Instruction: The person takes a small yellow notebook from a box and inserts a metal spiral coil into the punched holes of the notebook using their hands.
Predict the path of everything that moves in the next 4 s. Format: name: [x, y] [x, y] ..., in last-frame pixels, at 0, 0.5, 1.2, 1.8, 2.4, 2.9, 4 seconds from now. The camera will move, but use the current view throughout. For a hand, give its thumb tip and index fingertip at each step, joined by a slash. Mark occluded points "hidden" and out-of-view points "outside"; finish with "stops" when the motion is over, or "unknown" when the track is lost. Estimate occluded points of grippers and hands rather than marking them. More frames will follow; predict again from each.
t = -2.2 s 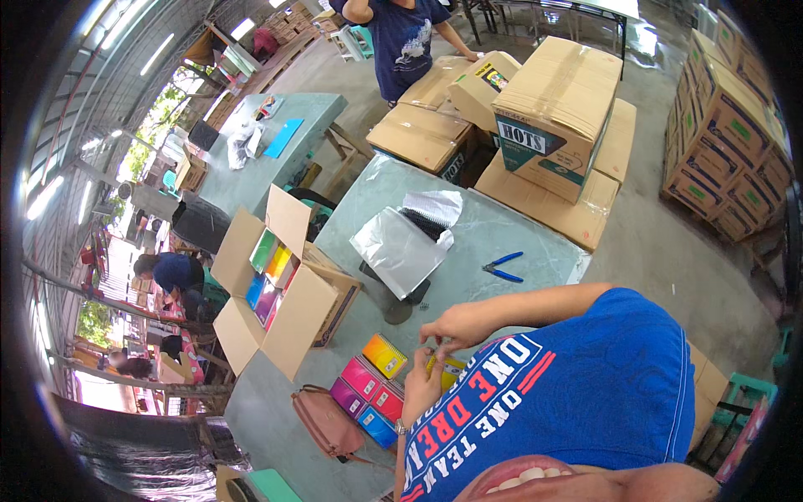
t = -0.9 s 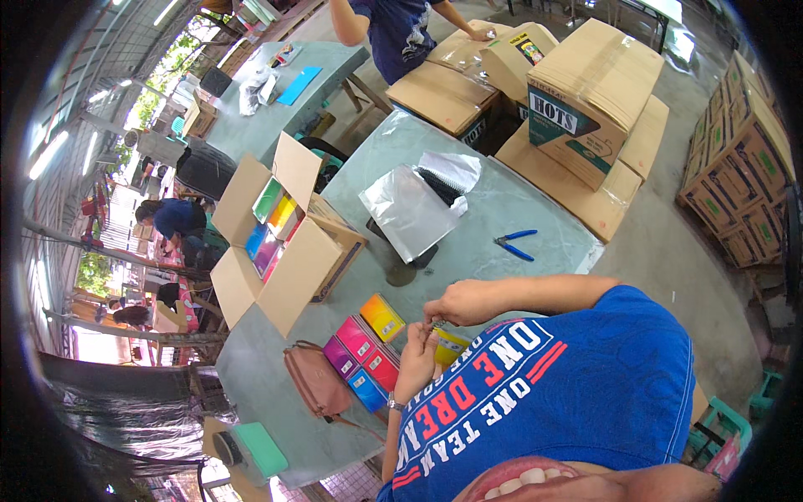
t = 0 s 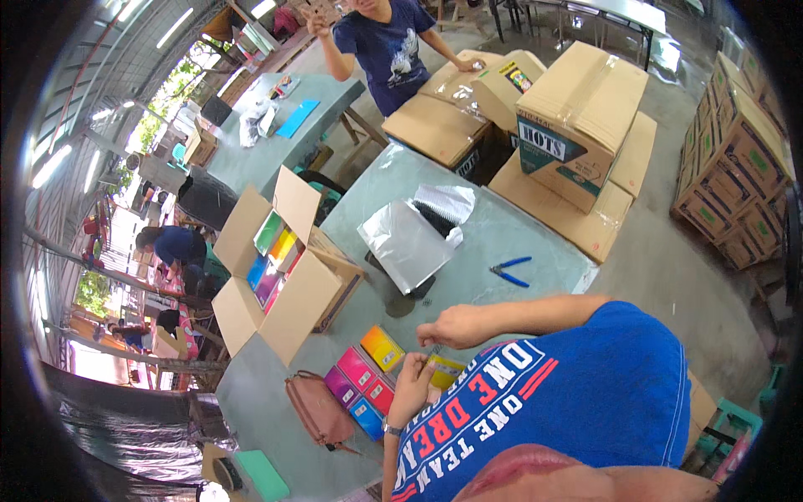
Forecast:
small yellow notebook: [444, 373] [443, 370] [447, 367] [445, 368] [446, 364] [451, 359] [448, 357]
metal spiral coil: [429, 355] [431, 352] [434, 350] [436, 346] [434, 350] [437, 344] [443, 322]
right hand: [441, 349]/[428, 339] [442, 345]/[432, 337] [441, 347]/[428, 340] [438, 348]/[427, 335] [437, 341]/[427, 333] [438, 337]/[430, 327] [448, 312]/[447, 304]

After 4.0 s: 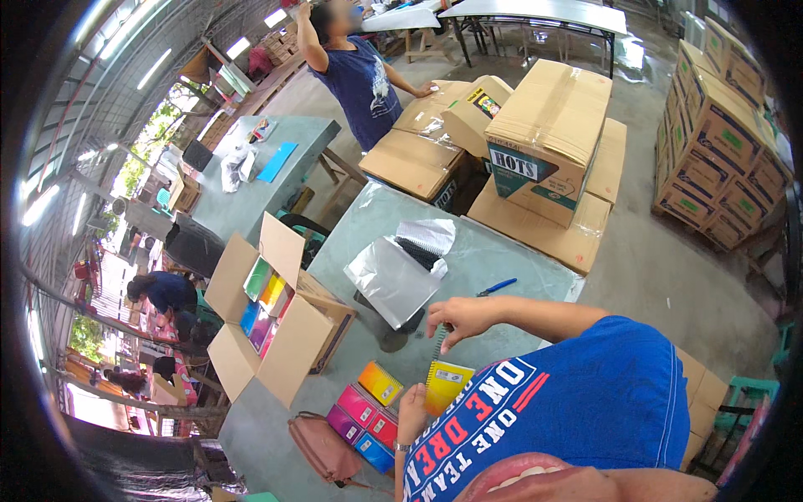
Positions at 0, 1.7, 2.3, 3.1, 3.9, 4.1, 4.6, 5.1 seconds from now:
metal spiral coil: [435, 353] [426, 366] [435, 372] stops
right hand: [438, 342]/[437, 335] [406, 31]/[412, 1] [350, 32]/[345, 14] [441, 338]/[439, 336] [438, 331]/[436, 324] [441, 337]/[439, 334] [442, 340]/[442, 337] [443, 340]/[444, 338]

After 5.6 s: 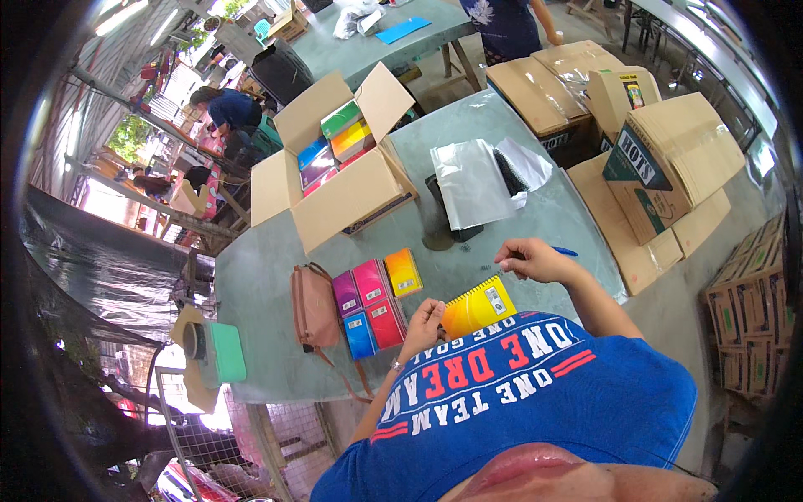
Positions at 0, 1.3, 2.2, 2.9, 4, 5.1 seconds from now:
small yellow notebook: [477, 309] [454, 267] [446, 279] [432, 267] [433, 280] [442, 269]
metal spiral coil: [470, 291] [451, 267] [448, 277] [448, 267] [449, 282] [452, 269]
blue-handled pliers: [561, 252] [465, 295] [471, 301] [477, 295] [456, 307] [458, 301]
left hand: [439, 303]/[445, 312] [440, 291]/[436, 286] [435, 293]/[430, 284] [424, 285]/[435, 279] [421, 295]/[430, 296] [430, 287]/[442, 284]
right hand: [501, 263]/[499, 264] [472, 304]/[461, 280] [466, 304]/[458, 298] [462, 282]/[461, 270] [470, 306]/[464, 299] [470, 309]/[465, 294]

